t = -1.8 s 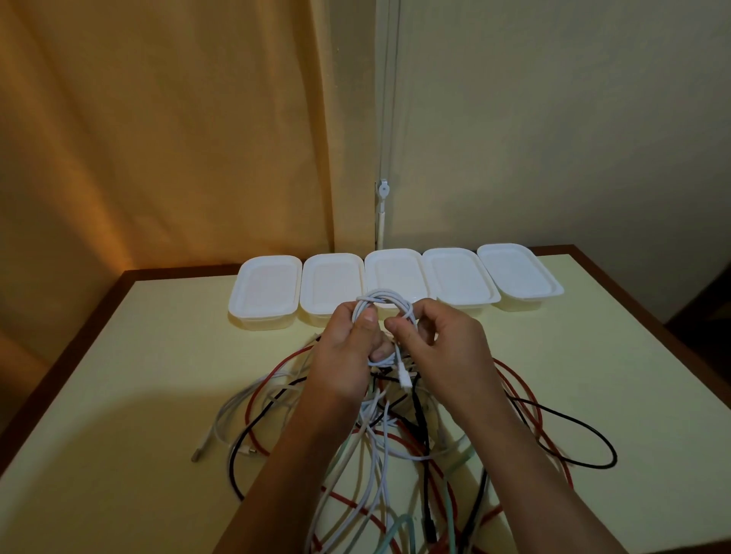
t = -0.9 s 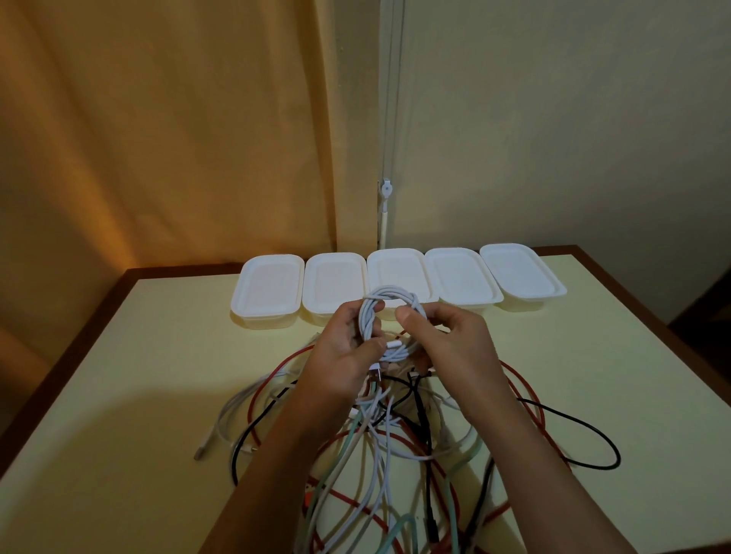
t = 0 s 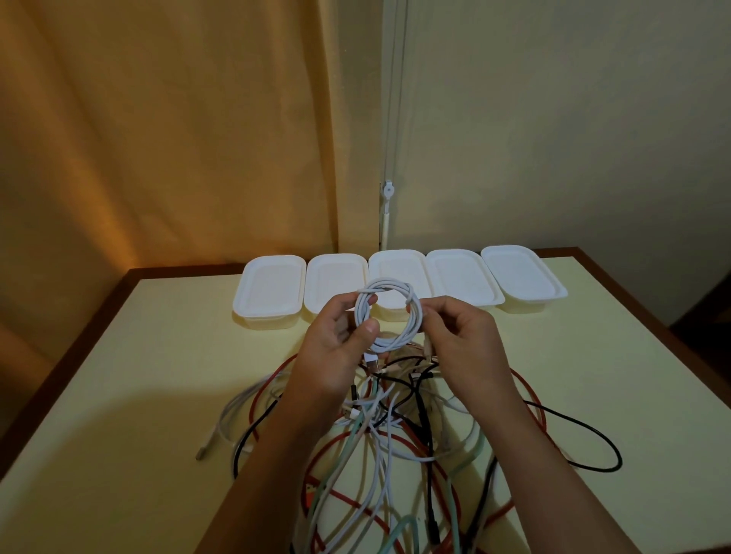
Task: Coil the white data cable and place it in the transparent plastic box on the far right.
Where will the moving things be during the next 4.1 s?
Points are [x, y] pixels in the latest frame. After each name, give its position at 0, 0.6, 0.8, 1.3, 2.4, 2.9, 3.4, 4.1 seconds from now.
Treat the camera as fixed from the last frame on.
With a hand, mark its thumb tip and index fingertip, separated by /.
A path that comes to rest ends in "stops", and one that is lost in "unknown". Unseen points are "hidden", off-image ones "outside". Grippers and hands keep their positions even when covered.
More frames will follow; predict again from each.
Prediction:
white data cable: [388, 315] [386, 319] [387, 320] [398, 323] [560, 369] stops
left hand: [372, 320]/[375, 295] [375, 323]/[374, 300] [373, 321]/[374, 300] [380, 319]/[384, 301] [554, 363]/[549, 354] [549, 345]/[545, 332] [552, 300]/[491, 265] [552, 302]/[494, 269]
right hand: [420, 305]/[405, 310] [428, 315]/[409, 317] [433, 316]/[405, 324] [417, 320]/[413, 329] [594, 370]/[602, 371] [595, 350]/[601, 359] [574, 295]/[550, 284] [573, 285]/[554, 281]

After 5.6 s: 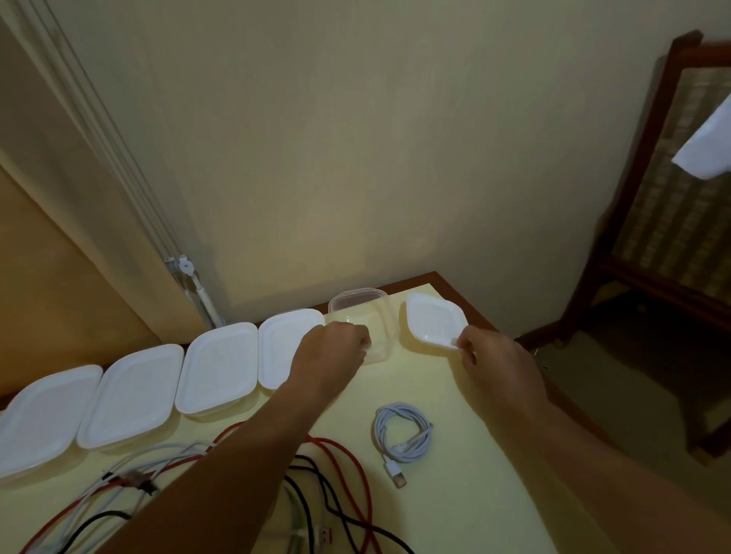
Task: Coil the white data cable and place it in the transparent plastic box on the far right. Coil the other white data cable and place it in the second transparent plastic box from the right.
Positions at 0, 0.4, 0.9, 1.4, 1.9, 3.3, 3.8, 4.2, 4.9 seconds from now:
white data cable: [402, 433] [402, 433] [402, 433] [402, 433] [392, 430] [360, 332] stops
transparent plastic box: [363, 323] [380, 322] [381, 328] [380, 330] [380, 330] [376, 330] [360, 326] stops
white plastic lid: [436, 321] [393, 353] [388, 344] [384, 346] [384, 346] [379, 346] [364, 342] [368, 349] [368, 349]
left hand: [362, 337]/[367, 334] [379, 331]/[385, 327] [388, 355]/[389, 343] [351, 421]/[352, 403] [357, 417]/[354, 395] [359, 425]/[358, 389] [358, 421]/[358, 389] [317, 388]/[344, 382] outside
right hand: [466, 348]/[460, 350] [428, 369]/[414, 366] [428, 371]/[424, 368] [426, 382]/[436, 397] [372, 447]/[384, 391] [406, 330]/[414, 344] [392, 326]/[397, 322] [373, 372]/[386, 346] outside/[172, 513]

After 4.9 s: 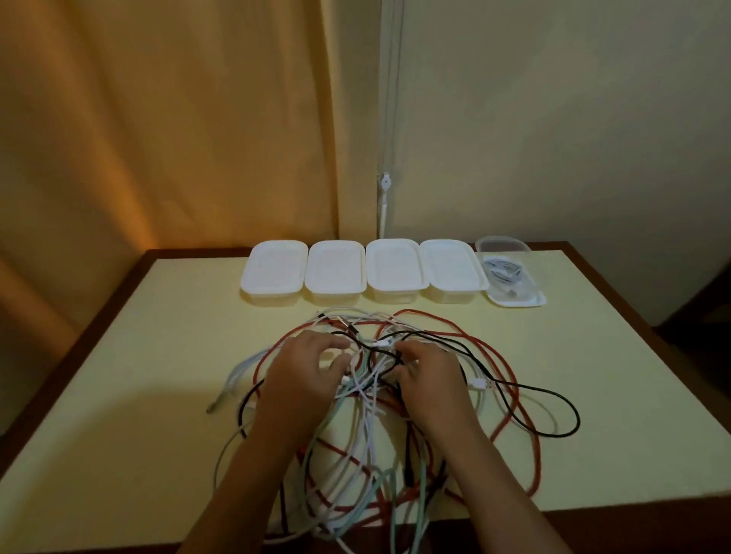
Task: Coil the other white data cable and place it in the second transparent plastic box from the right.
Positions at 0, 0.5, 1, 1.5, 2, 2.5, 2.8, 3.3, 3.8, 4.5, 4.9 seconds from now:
white data cable: [364, 377] [347, 376] [334, 348] [336, 260] [301, 128] [340, 160] [338, 193] [258, 145] [218, 168] [292, 261] [294, 270]
left hand: [350, 352]/[351, 346] [341, 358]/[345, 370] [325, 343]/[324, 348] [339, 243]/[330, 257] [273, 178]/[275, 210] [380, 234]/[380, 226] [333, 196]/[354, 237] [242, 78]/[277, 129] [178, 92]/[221, 134] [201, 225]/[217, 231] [225, 268]/[243, 256]
right hand: [401, 364]/[391, 342] [406, 353]/[386, 346] [382, 341]/[372, 325] [361, 277]/[349, 282] [404, 112]/[391, 129] [369, 81]/[341, 82] [378, 256]/[375, 227] [380, 331]/[365, 309] [347, 358]/[340, 363] [459, 110]/[441, 108] [436, 108]/[404, 131]

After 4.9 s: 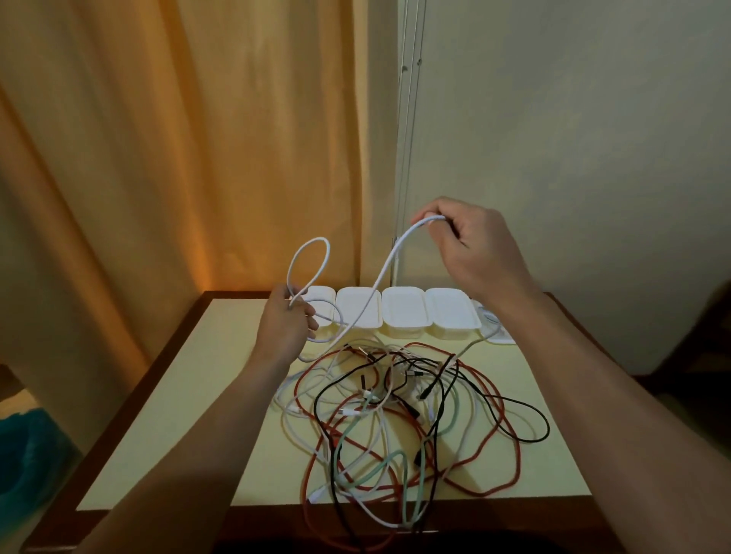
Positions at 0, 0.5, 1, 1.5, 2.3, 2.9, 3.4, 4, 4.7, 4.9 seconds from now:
white data cable: [348, 300] [345, 315] [335, 328] [315, 340] [311, 377] [330, 316] [359, 332] [342, 303] [353, 330] [357, 318]
left hand: [296, 301]/[307, 293] [296, 303]/[305, 291] [298, 296]/[310, 293] [294, 323]/[299, 305] [311, 355]/[332, 362] [305, 349]/[309, 359] [365, 348]/[370, 354] [312, 269]/[332, 256] [348, 312]/[361, 348] [357, 311]/[342, 331]
right hand: [432, 216]/[416, 226] [419, 268]/[415, 286] [438, 251]/[420, 262] [423, 297]/[394, 299] [360, 363]/[366, 350] [395, 313]/[391, 311] [358, 323]/[357, 318] [367, 324]/[362, 347] [376, 309]/[369, 312] [378, 307]/[365, 325]

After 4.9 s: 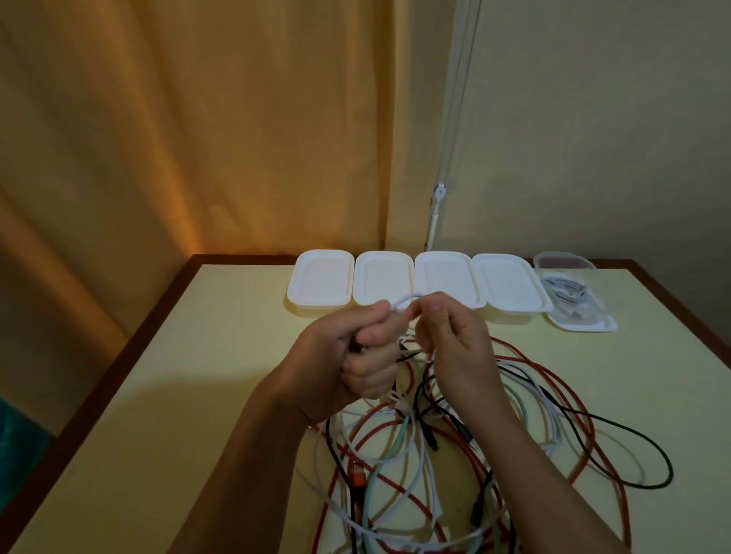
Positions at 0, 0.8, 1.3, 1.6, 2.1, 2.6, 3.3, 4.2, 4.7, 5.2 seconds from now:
white data cable: [394, 312] [337, 304] [373, 331] [326, 291] [274, 295] [272, 309] [369, 350] [304, 300] [370, 349] [314, 305]
left hand: [395, 302]/[372, 338] [352, 288]/[365, 312] [371, 302]/[334, 336] [302, 251]/[324, 268] [246, 261]/[276, 263] [235, 277]/[265, 258] [374, 321]/[380, 365] [319, 286]/[337, 300] [382, 312]/[371, 357] [294, 270]/[323, 288]
right hand: [426, 292]/[406, 321] [372, 341]/[362, 337] [395, 324]/[398, 345] [353, 391]/[352, 399] [352, 403]/[346, 416] [398, 365]/[387, 373] [426, 304]/[411, 308] [369, 355]/[357, 353] [409, 311]/[390, 311] [358, 370]/[341, 360]

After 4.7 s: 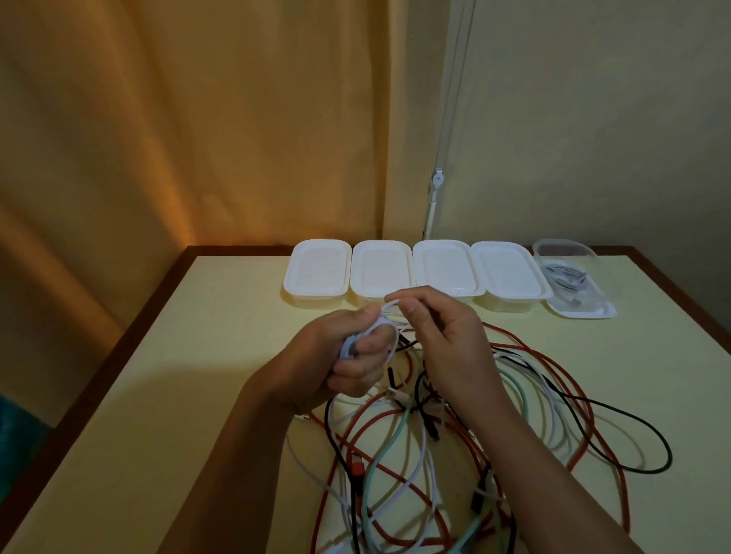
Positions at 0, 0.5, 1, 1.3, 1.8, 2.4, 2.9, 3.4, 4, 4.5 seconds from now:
white data cable: [368, 337] [310, 294] [365, 359] [370, 334] [309, 298] [379, 330] [379, 333] [383, 346] [380, 327] [380, 334]
left hand: [379, 300]/[368, 345] [289, 258]/[319, 276] [378, 314]/[375, 374] [373, 299]/[353, 341] [295, 268]/[326, 289] [380, 299]/[369, 354] [375, 295]/[372, 355] [361, 282]/[390, 340] [364, 293]/[368, 325] [381, 308]/[381, 331]
right hand: [407, 299]/[388, 299] [356, 360]/[338, 349] [390, 354]/[400, 353] [412, 313]/[401, 318] [364, 355]/[347, 352] [400, 308]/[388, 299] [379, 314]/[369, 299] [395, 304]/[389, 319] [409, 299]/[408, 304] [402, 309]/[411, 315]

